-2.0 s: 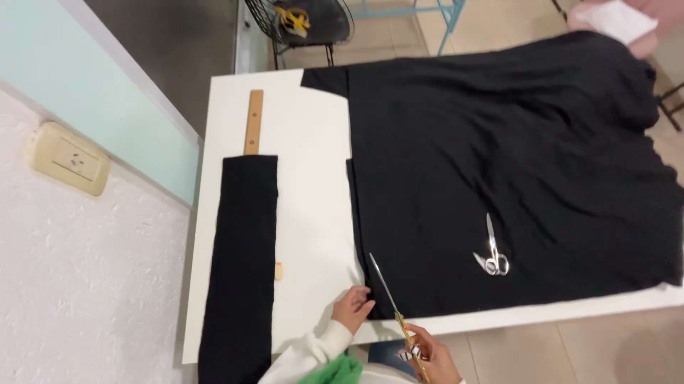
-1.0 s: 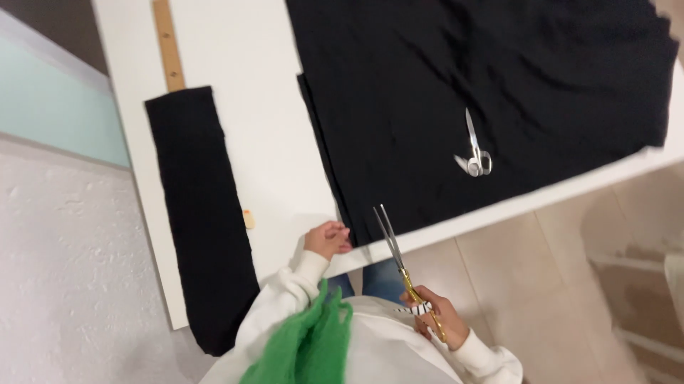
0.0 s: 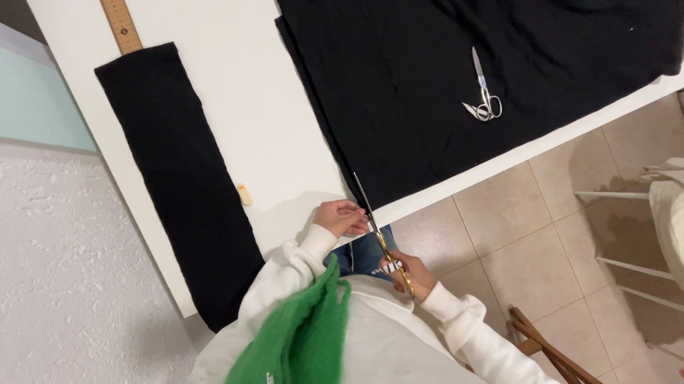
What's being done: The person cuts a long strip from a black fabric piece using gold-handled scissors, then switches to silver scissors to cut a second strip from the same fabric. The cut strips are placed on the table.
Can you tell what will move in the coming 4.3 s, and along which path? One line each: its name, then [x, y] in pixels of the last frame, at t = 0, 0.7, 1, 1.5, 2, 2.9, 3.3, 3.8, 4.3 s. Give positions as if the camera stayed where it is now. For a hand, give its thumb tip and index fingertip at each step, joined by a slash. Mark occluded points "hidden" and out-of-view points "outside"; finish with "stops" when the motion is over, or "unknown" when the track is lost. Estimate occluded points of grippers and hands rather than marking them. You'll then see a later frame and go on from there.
gold-handled scissors: [379, 236] [376, 231] [378, 231] [375, 226] [372, 215] [367, 187] [362, 175] [360, 161] [356, 151]
thin black fabric strip: [317, 117] [322, 122] [321, 121] [321, 128] [325, 129] [332, 133] [334, 130] stops
left hand: [362, 211]/[364, 212] [362, 214]/[364, 215] [364, 215]/[365, 216] [363, 222]/[365, 224] [364, 226]/[364, 227] [367, 235]/[368, 234] [368, 237]/[368, 236] [369, 240]/[368, 241] [369, 244]/[368, 245]
right hand: [387, 271]/[382, 268] [379, 252]/[383, 266] [380, 252]/[386, 268] [380, 247]/[387, 264] [373, 230]/[385, 255] [371, 209]/[380, 227] [369, 198]/[377, 216] [365, 181]/[374, 201] [359, 167]/[369, 185]

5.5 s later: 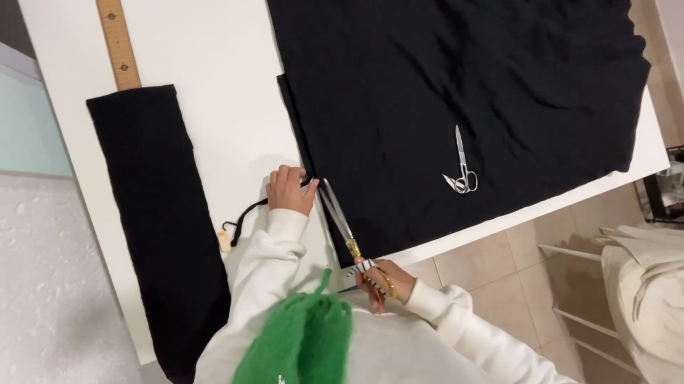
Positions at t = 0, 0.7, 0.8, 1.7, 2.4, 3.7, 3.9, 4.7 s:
gold-handled scissors: [352, 245] [327, 202] [326, 199] [322, 182] [318, 152] [309, 118] [307, 107] [301, 93]
left hand: [315, 182]/[304, 175] [311, 180]/[304, 181] [312, 179]/[305, 182] [311, 184]/[307, 185] [311, 189]/[305, 188] [314, 195]/[308, 197] stops
right hand: [363, 265]/[366, 285] [326, 223]/[331, 239] [326, 222]/[332, 238] [320, 196]/[329, 222] [318, 172]/[325, 193] [302, 126]/[317, 159] [302, 117]/[315, 148] [298, 109]/[307, 132]

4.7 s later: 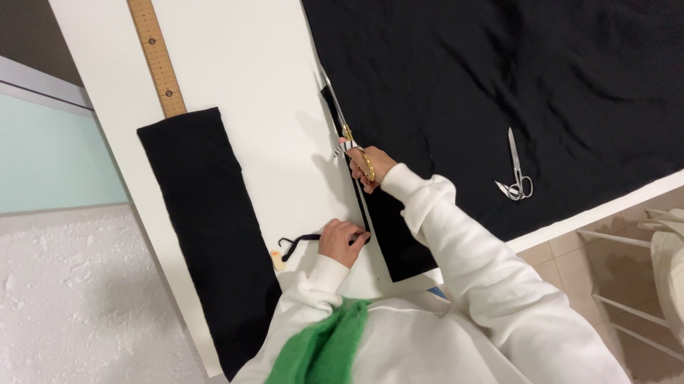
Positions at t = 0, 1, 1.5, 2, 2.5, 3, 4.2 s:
gold-handled scissors: [347, 132] [349, 130] [495, 283] [491, 319] [508, 313] [498, 313] [479, 290]
thin black fabric strip: [361, 205] [352, 211] [279, 169] stops
left hand: [367, 236]/[363, 236] [356, 224]/[352, 224] [404, 214]/[395, 176] [429, 248]/[441, 218] [468, 326]/[473, 300] [433, 287]/[431, 271] [460, 255]/[460, 273]
right hand: [346, 149]/[356, 170] [351, 149]/[358, 171] [487, 294]/[473, 309] [483, 341]/[474, 345] [521, 351]/[508, 339] [506, 332]/[498, 341] [482, 312]/[476, 314]

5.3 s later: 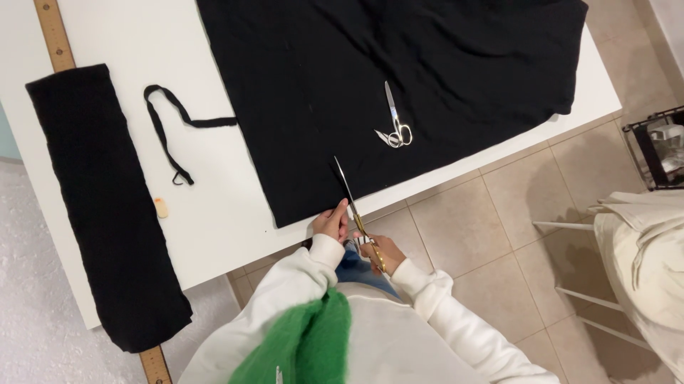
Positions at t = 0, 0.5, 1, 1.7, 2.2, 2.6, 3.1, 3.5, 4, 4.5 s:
gold-handled scissors: [358, 220] [355, 210] [380, 253] [376, 236] [373, 234] [361, 221] [356, 209] [354, 195] [348, 187] [345, 177]
left hand: [344, 201]/[343, 216] [344, 201]/[344, 217] [333, 215]/[339, 219] [331, 175]/[317, 148] [330, 175]/[318, 147] [331, 175]/[317, 147] stops
right hand: [359, 243]/[359, 252] [360, 237]/[365, 249] [388, 264]/[394, 290] [380, 246]/[388, 273] [375, 247]/[386, 271] [362, 238]/[369, 256] [359, 230]/[352, 231] [351, 209]/[360, 232] [345, 202]/[355, 223] [344, 198]/[352, 214]

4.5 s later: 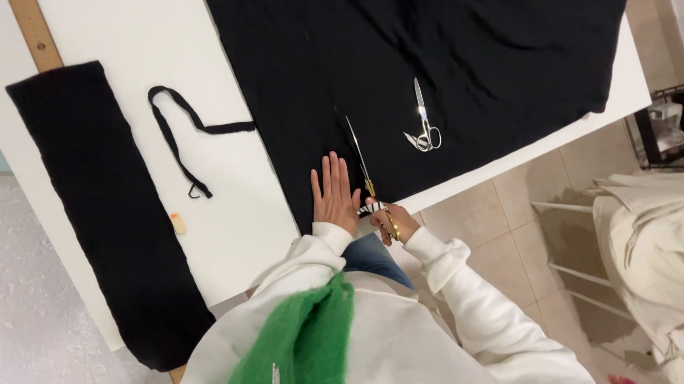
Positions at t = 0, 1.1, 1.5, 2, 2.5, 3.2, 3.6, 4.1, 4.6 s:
gold-handled scissors: [370, 186] [367, 161] [365, 150] [362, 137] [358, 125] [355, 110] [353, 99] [351, 83] [349, 71]
left hand: [359, 188]/[340, 158] [348, 145]/[326, 112] [347, 147]/[325, 113] [347, 145]/[326, 111] stops
right hand: [370, 208]/[377, 224] [368, 173]/[379, 200] [366, 164]/[373, 191] [364, 151]/[369, 178] [359, 139]/[364, 168] [356, 122]/[361, 153] [351, 111]/[358, 141] [349, 93]/[356, 127] [349, 80]/[354, 116]

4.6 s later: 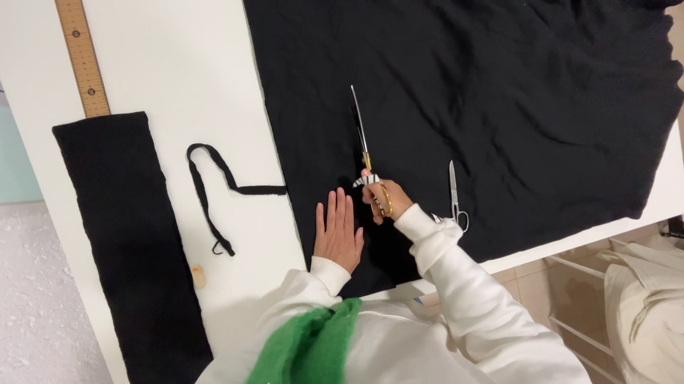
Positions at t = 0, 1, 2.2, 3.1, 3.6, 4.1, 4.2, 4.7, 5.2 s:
gold-handled scissors: [367, 159] [362, 138] [360, 116] [358, 125] [355, 116] [354, 102] [354, 104] [353, 86] [354, 74]
left hand: [362, 229]/[346, 196] [363, 230]/[347, 196] [362, 229]/[348, 194] [333, 30]/outside [321, 3]/outside outside outside outside outside
right hand: [366, 169]/[368, 200] [363, 148]/[365, 180] [355, 127]/[367, 155] [358, 140]/[349, 156] [352, 138]/[350, 148] [348, 119]/[347, 136] [348, 124]/[348, 133] [347, 105]/[348, 122] [346, 96]/[348, 108]

